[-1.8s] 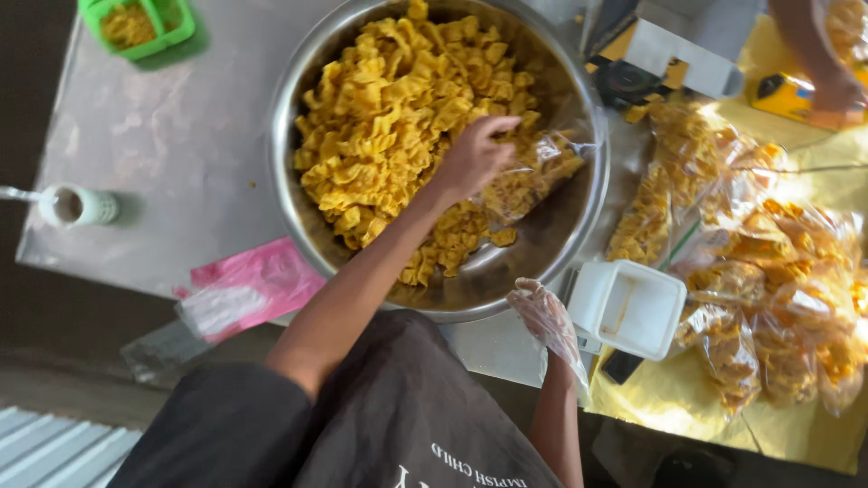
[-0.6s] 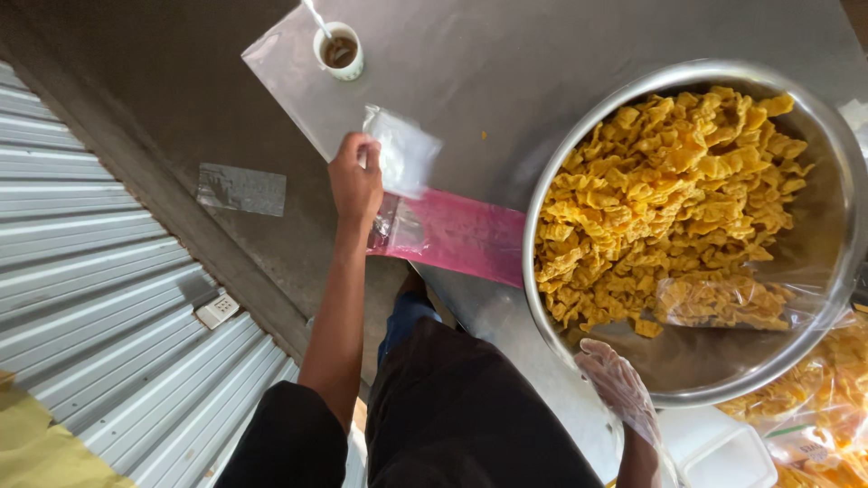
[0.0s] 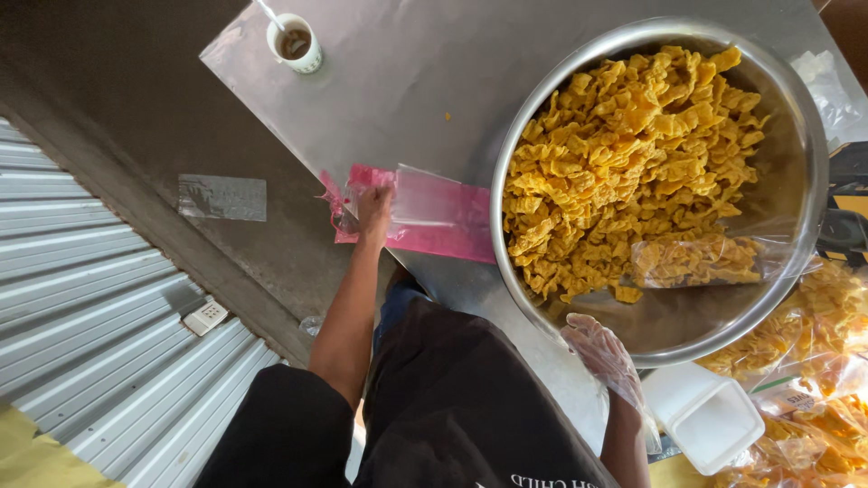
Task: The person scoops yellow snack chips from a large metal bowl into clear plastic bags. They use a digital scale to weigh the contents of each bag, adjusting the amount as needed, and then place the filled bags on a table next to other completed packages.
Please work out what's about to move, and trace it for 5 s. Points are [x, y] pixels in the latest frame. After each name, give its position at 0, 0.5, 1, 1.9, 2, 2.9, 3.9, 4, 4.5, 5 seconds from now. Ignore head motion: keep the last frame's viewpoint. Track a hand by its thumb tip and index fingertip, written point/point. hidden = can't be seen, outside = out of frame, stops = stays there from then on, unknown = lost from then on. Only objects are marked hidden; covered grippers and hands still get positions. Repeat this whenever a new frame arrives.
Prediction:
clear plastic bag: [423, 198] [430, 155] [376, 127] [398, 137] [398, 137] [404, 129] [399, 125] [387, 101] [459, 113] [583, 160]
clear plastic bag: hidden [427, 224] [429, 181] stops
left hand: [390, 182]/[387, 196] [375, 159]/[380, 171] [396, 184]/[354, 175] [370, 142]/[369, 133] [372, 142]/[372, 133] [388, 140]/[383, 148] [381, 128]/[367, 121] [374, 114]/[365, 115] [455, 84]/[443, 114] [572, 153]/[582, 153]
right hand: [569, 336]/[571, 323] [567, 335]/[574, 323] [573, 340]/[578, 331] [569, 353]/[575, 349] [568, 350]/[574, 346] [561, 338]/[567, 337] [554, 327]/[563, 325] [554, 311]/[581, 300] [553, 204]/[587, 166] [603, 242]/[616, 236]

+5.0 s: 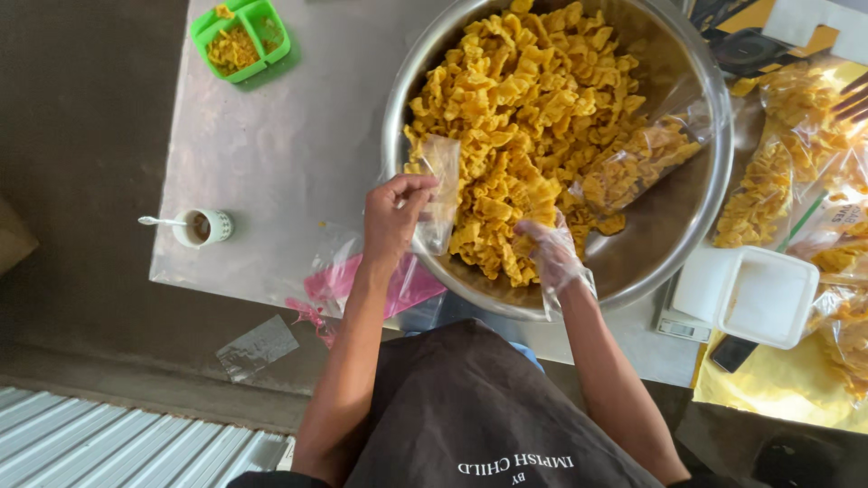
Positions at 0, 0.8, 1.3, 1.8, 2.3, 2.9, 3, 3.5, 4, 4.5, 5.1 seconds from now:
clear plastic bag: [434, 192] [472, 193] [486, 207] [486, 216] [514, 205] [489, 201] [488, 201] [502, 210] [452, 222] [477, 220] [489, 217]
handful of yellow chips: [533, 217] [574, 225] [580, 224] [583, 205] [557, 217] [526, 217] hidden hidden hidden [569, 241] [509, 217]
left hand: [427, 189]/[436, 182] [456, 177]/[467, 174] [479, 198]/[488, 186] [508, 232]/[534, 181] [515, 236]/[527, 180] [501, 231]/[527, 175] [501, 239]/[525, 186] [480, 230]/[493, 170] [433, 246]/[439, 184] [473, 249]/[485, 189] [487, 247]/[489, 190]
right hand: [522, 225]/[534, 209] [587, 224]/[576, 203] [618, 209]/[580, 186] [582, 210]/[574, 179] [555, 228]/[569, 198] [541, 228]/[538, 209] [556, 213]/[581, 175] [562, 210]/[576, 178] [488, 268]/[497, 246] [564, 240]/[565, 226] [523, 234]/[513, 217]

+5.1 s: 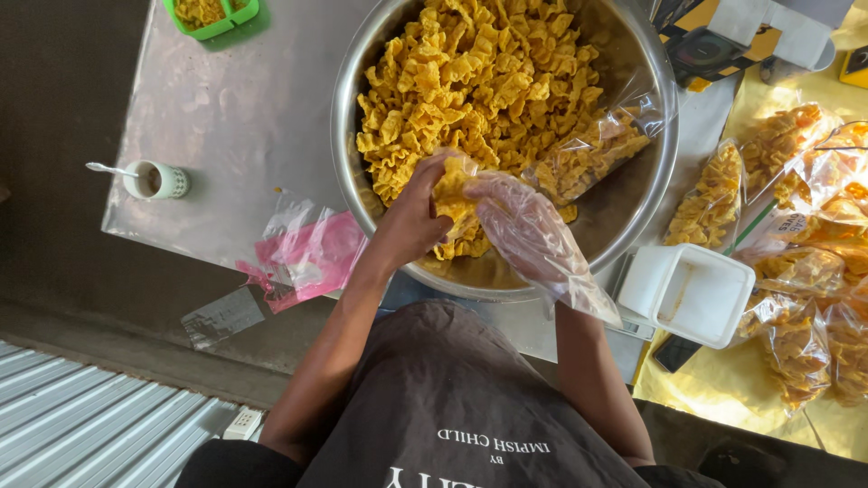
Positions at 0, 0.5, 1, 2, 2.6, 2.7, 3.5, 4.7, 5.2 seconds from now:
clear plastic bag: [448, 190] [446, 191] [417, 179] [414, 169] [413, 179] [413, 177] [441, 163] [423, 170] [431, 175]
handful of yellow chips: [461, 187] [471, 202] [476, 209] [511, 137] [522, 123] [525, 120] [538, 104] [475, 158] [539, 167]
left hand: [445, 221]/[452, 164] [421, 216]/[436, 144] [391, 224]/[400, 155] [449, 207]/[428, 139] [417, 214]/[388, 155] [403, 214]/[381, 153] [444, 202]/[430, 132] [411, 211]/[400, 145] [444, 212]/[436, 142]
right hand: [472, 205]/[466, 189] [543, 206]/[537, 206] [497, 184]/[477, 183] [532, 144]/[516, 103] [427, 81]/[447, 46] [425, 82]/[423, 30] [537, 94]/[551, 71] [457, 171]/[475, 135] [562, 136]/[577, 107]

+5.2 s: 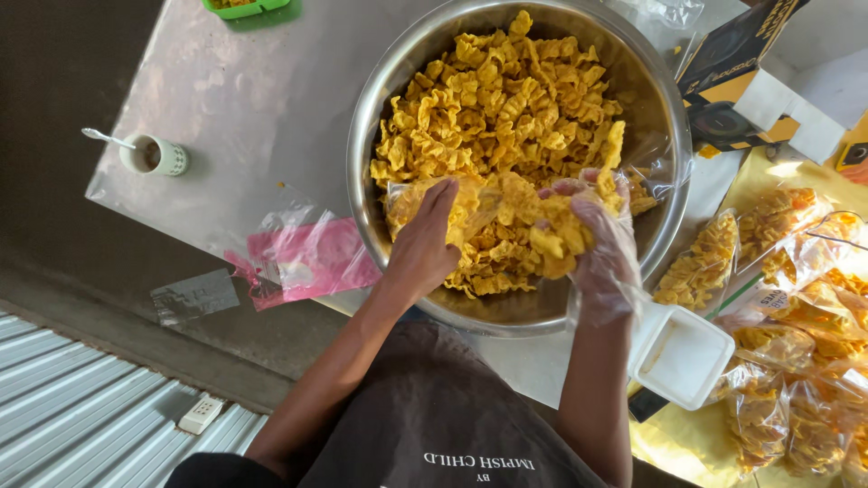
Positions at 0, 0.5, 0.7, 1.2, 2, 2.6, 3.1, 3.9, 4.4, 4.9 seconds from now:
clear plastic bag: [441, 210] [443, 215] [441, 212] [464, 216] [449, 220] [445, 238] [456, 230] [535, 198] [629, 147] [615, 158]
handful of yellow chips: [549, 221] [558, 203] [585, 193] hidden hidden hidden hidden hidden hidden hidden
left hand: [449, 247]/[450, 179] [463, 257]/[467, 188] [467, 250]/[471, 182] [449, 265]/[451, 189] [444, 257]/[454, 192] [418, 265]/[427, 197] [442, 260]/[458, 195] [546, 204]/[559, 155] [653, 142]/[673, 85] [290, 245]/[280, 230]
right hand: [576, 197]/[593, 168] [552, 212]/[575, 193] [576, 205]/[607, 189] [555, 211]/[565, 205] [532, 246]/[537, 249] [510, 223]/[520, 216] [502, 252]/[506, 248] [581, 283]/[582, 276] [571, 311]/[579, 303] [502, 294]/[512, 285]

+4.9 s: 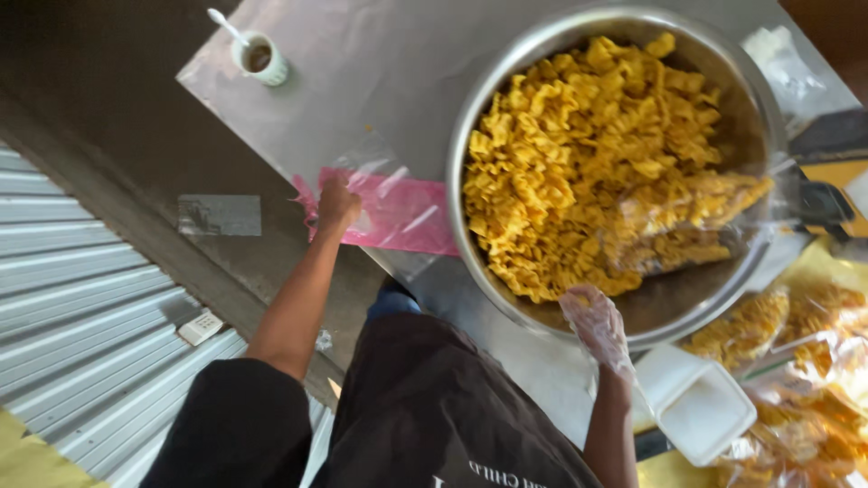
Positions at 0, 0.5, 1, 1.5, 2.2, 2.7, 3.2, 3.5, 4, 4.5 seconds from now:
clear plastic bag: [380, 190] [381, 184] [392, 151] [464, 140] [572, 178] [550, 183] [594, 241] [570, 226] [544, 206] [499, 211]
handful of yellow chips: hidden hidden [549, 267] [535, 196] [653, 253] [665, 224] [653, 220] [617, 221] [566, 220] [542, 219]
left hand: [354, 192]/[348, 175] [355, 175]/[355, 173] [359, 136]/[354, 140] [442, 104]/[441, 142] [569, 166]/[569, 165] [575, 213]/[597, 199] [581, 230]/[608, 186] [549, 216]/[576, 172] [513, 223]/[538, 171] [467, 230]/[486, 185]
right hand: [563, 298]/[572, 293] [563, 304]/[569, 301] [585, 259]/[560, 254] [594, 202]/[574, 182] [715, 251]/[694, 220] [743, 231]/[722, 199] [671, 229]/[690, 192] [659, 238]/[641, 182] [612, 279]/[587, 274] [575, 216]/[555, 192]

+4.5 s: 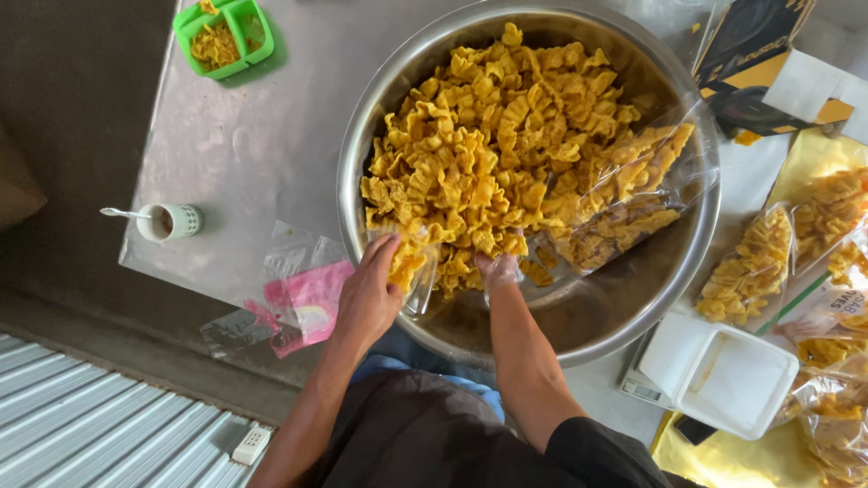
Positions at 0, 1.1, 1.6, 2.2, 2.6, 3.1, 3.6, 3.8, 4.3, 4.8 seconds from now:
clear plastic bag: [407, 260] [471, 241] [465, 251] [406, 268] [420, 282] [453, 272] [457, 273] [481, 277] [479, 255] [470, 257]
handful of yellow chips: [488, 230] [602, 263] [499, 259] [489, 200] [486, 178] [530, 218] [606, 257] [598, 272] [596, 282] [576, 268]
left hand: [390, 285]/[392, 236] [482, 275]/[491, 215] [458, 280]/[458, 221] [380, 300]/[380, 258] [389, 289]/[386, 243] [450, 290]/[449, 232] [448, 288]/[451, 251] [454, 300]/[465, 254] [479, 282]/[505, 232] [486, 288]/[505, 233]
right hand: [518, 216]/[492, 200] [671, 254]/[622, 209] [535, 250]/[540, 215] [452, 152]/[473, 83] [480, 192]/[486, 142] [533, 241]/[547, 194] [590, 285]/[639, 234] [582, 291]/[631, 246] [577, 311]/[630, 256] [543, 292]/[608, 251]

